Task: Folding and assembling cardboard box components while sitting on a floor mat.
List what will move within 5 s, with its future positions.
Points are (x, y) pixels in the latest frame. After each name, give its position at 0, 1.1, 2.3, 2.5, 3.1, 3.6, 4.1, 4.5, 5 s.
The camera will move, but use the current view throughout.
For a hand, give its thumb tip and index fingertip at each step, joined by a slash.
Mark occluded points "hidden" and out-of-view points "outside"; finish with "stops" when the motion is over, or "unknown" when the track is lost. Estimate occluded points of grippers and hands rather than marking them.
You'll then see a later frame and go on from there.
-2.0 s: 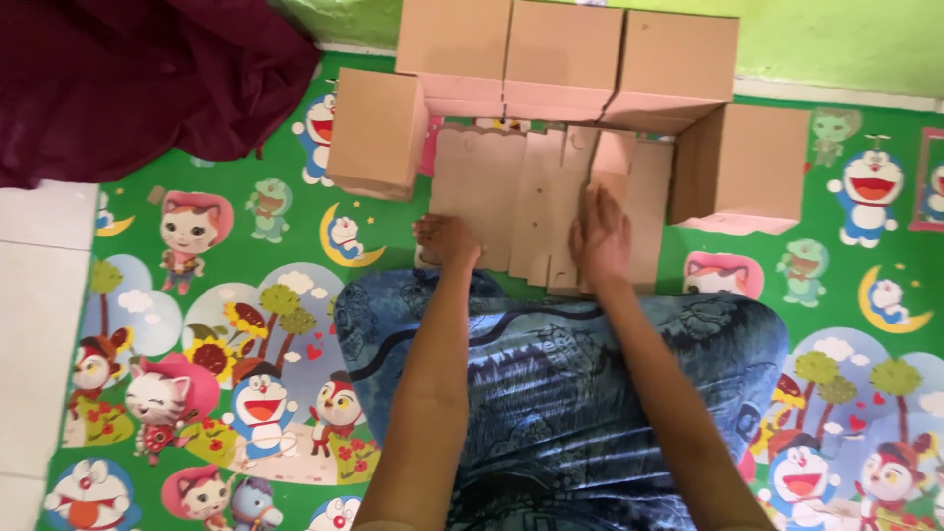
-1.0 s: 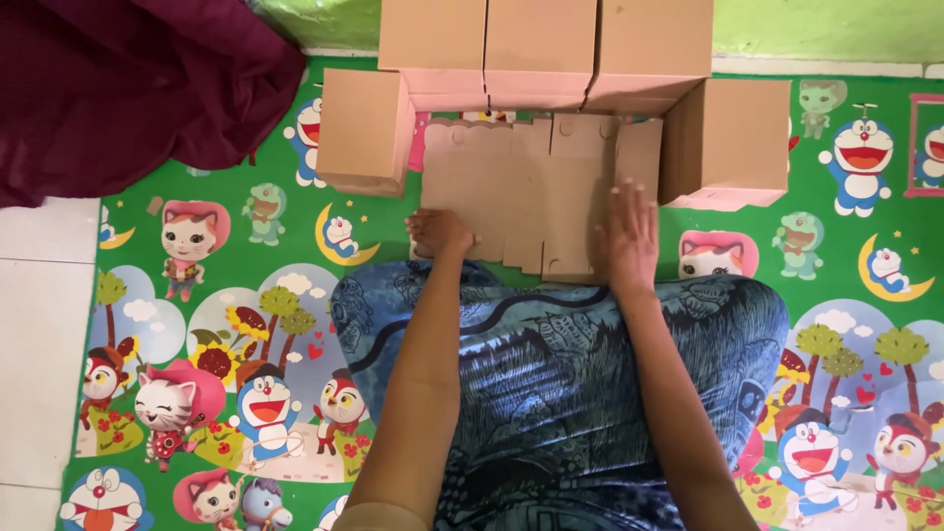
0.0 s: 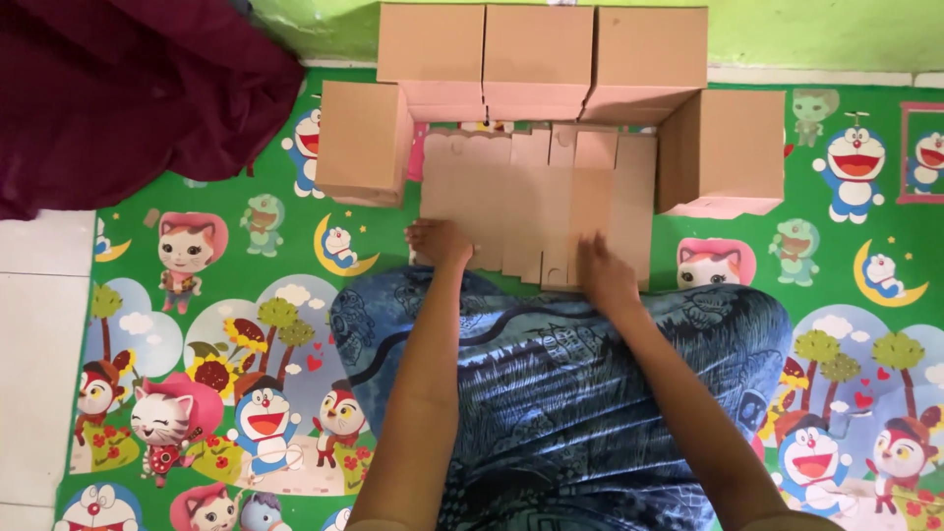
left hand: (459, 242)/(414, 220) (472, 244)/(415, 212) (460, 232)/(415, 215) (459, 231)/(419, 213) (493, 234)/(422, 212) (490, 227)/(422, 205) (489, 230)/(421, 210) (481, 225)/(424, 213) (483, 224)/(427, 214)
right hand: (590, 266)/(583, 236) (598, 226)/(601, 231) (549, 217)/(549, 168) (488, 210)/(504, 173) (520, 169)/(516, 124) (524, 280)/(500, 250) (520, 276)/(490, 244) (524, 185)/(500, 150) (533, 213)/(506, 183)

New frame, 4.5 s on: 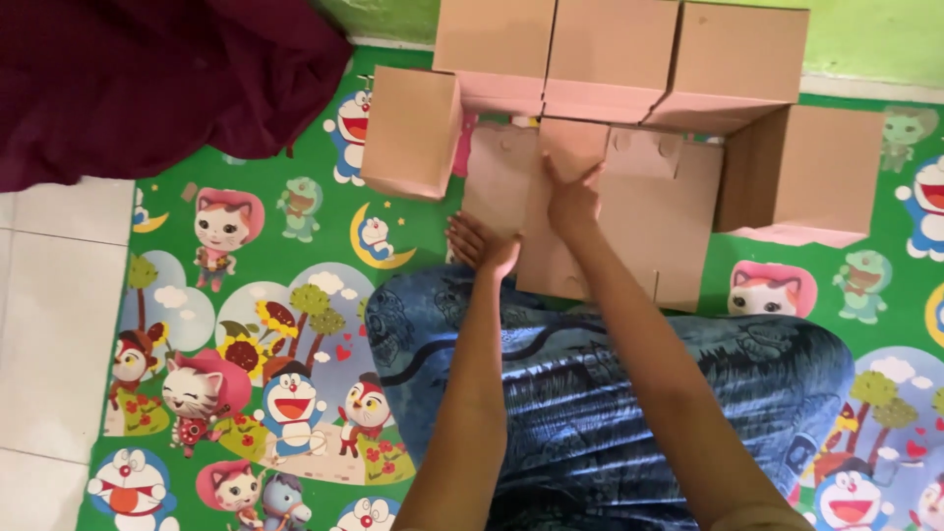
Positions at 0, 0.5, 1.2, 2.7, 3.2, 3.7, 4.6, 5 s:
flat die-cut cardboard box blank: (569, 209) (575, 210) (569, 215) (573, 224) (575, 236) (574, 227) (580, 216) (579, 217)
left hand: (519, 230)/(460, 212) (522, 230)/(463, 214) (546, 235)/(523, 221) (506, 185)/(501, 181) (469, 155)/(475, 159) (491, 246)/(489, 239) (498, 209)/(485, 197) (486, 221)/(488, 214)
right hand: (570, 193)/(548, 153) (578, 224)/(551, 189) (565, 283)/(585, 281) (623, 297)/(651, 215) (627, 306)/(652, 218) (631, 297)/(651, 211) (631, 288)/(653, 198) (633, 286)/(654, 196)

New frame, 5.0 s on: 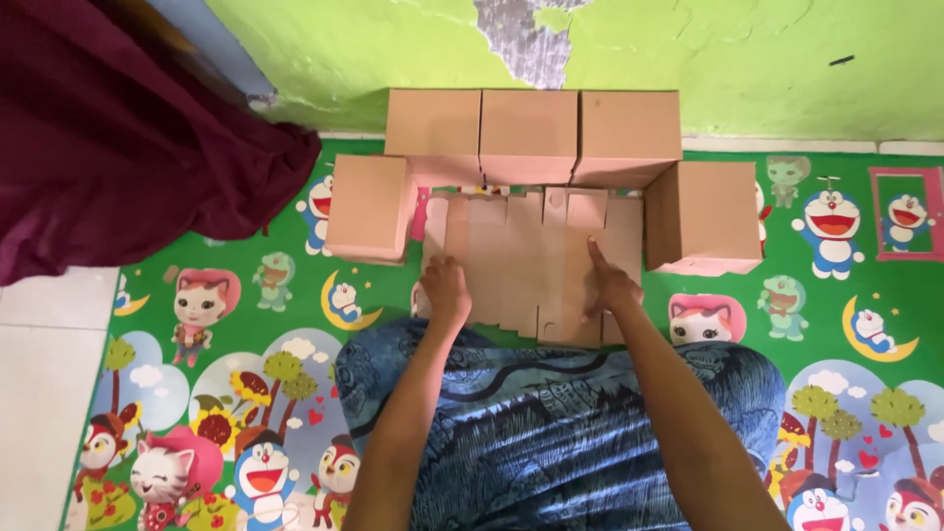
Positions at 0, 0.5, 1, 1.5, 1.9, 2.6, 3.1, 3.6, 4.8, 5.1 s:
flat die-cut cardboard box blank: (531, 265) (533, 265) (535, 263) (533, 263) (532, 260) (535, 263) (536, 264) (536, 266) (549, 265) (552, 264)
left hand: (450, 277)/(452, 271) (462, 273)/(446, 265) (486, 274)/(475, 245) (447, 216)/(438, 216) (452, 246)/(437, 211) (459, 245)/(446, 210) (460, 215)/(453, 204) (468, 231)/(449, 216) (555, 266)/(558, 239) (574, 267)/(563, 238)

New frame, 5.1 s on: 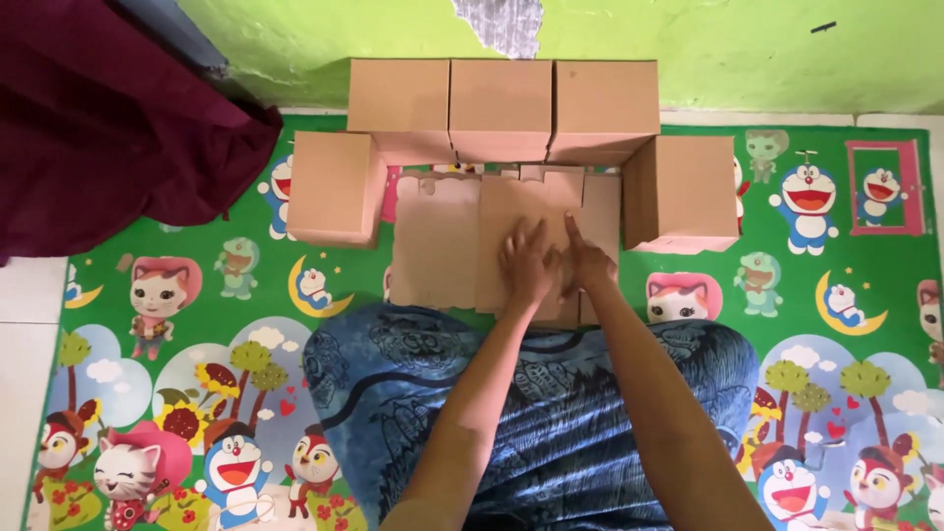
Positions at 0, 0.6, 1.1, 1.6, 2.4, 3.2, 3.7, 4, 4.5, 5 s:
flat die-cut cardboard box blank: (534, 248) (532, 249) (531, 248) (533, 248) (523, 240) (520, 234) (499, 225) (501, 234) stops
left hand: (556, 251)/(544, 220) (548, 228)/(539, 199) (531, 300)/(523, 270) (538, 213)/(529, 186) (520, 309)/(512, 284) (515, 328)/(521, 305) (513, 327)/(529, 301) (510, 305)/(510, 307) (518, 305)/(541, 270) (531, 319)/(537, 270)
right hand: (566, 300)/(570, 218) (566, 299)/(569, 216) (562, 300)/(569, 215) (561, 296)/(568, 212) (556, 295)/(565, 220) (524, 265)/(539, 252) (526, 293)/(555, 252) (591, 277)/(595, 273) (602, 273)/(593, 272) (602, 278)/(597, 258)

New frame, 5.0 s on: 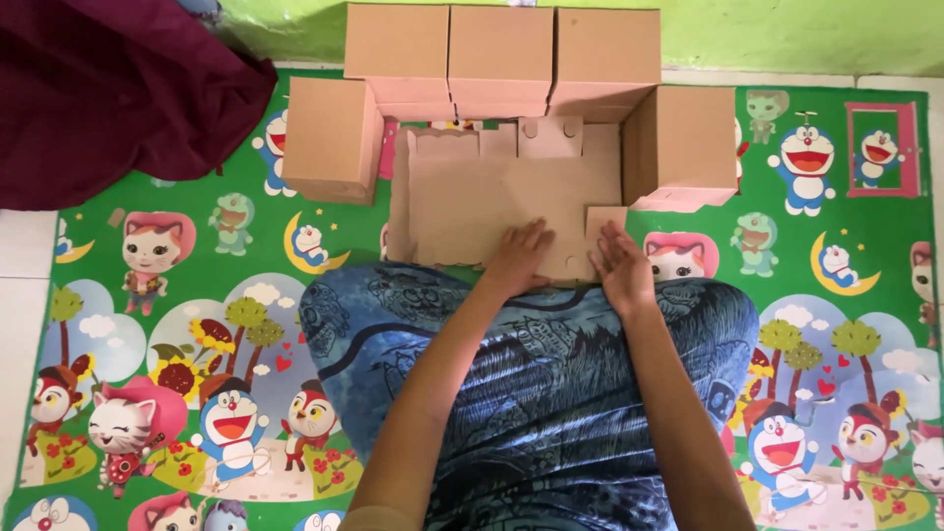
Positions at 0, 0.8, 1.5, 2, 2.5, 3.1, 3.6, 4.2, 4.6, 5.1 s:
left hand: (547, 282)/(553, 233) (532, 223)/(515, 181) (529, 236)/(518, 193) (528, 237)/(517, 194) (521, 229)/(518, 195) (496, 270)/(516, 219) (483, 245)/(517, 211) (507, 222)/(525, 210) (482, 216)/(489, 207) (452, 258)/(489, 212)
right hand: (620, 238)/(614, 220) (580, 267)/(588, 230) (585, 275)/(593, 243) (549, 267)/(571, 237) (562, 279)/(562, 246) (527, 280)/(517, 236) (530, 271)/(516, 232) (502, 274)/(505, 230) (518, 271)/(516, 231) (496, 267)/(491, 227)

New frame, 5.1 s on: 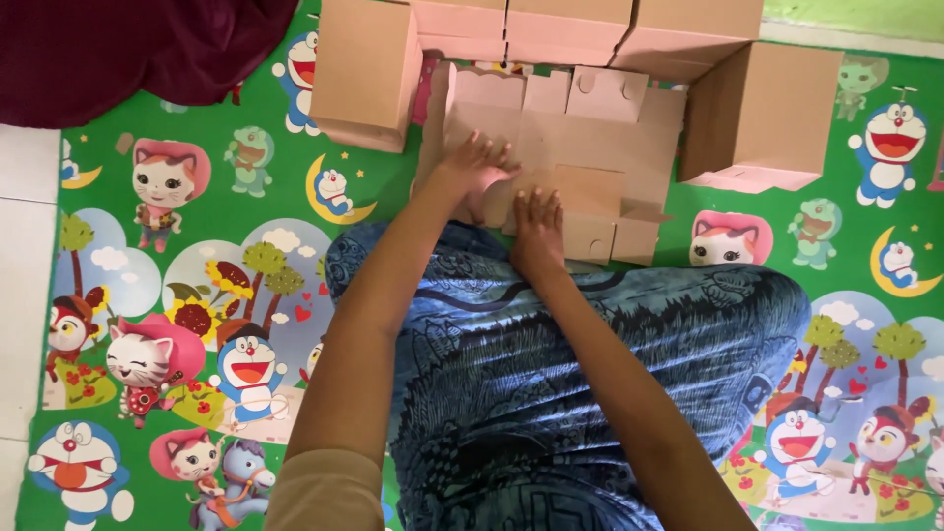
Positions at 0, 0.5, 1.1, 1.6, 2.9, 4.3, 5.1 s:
flat die-cut cardboard box blank: (558, 158) (553, 163) (565, 167) (566, 165) (552, 161) (543, 176) (541, 166)
left hand: (473, 220)/(518, 172) (499, 196)/(514, 170) (483, 188)/(521, 172) (483, 169)/(480, 175) (449, 155)/(446, 165) (496, 166)/(518, 156) (569, 186)/(578, 170)
right hand: (521, 237)/(521, 192) (520, 243)/(518, 195) (500, 227)/(492, 194) (479, 222)/(456, 194) (472, 223)/(450, 192) (621, 196)/(611, 177) (631, 182)/(634, 150)

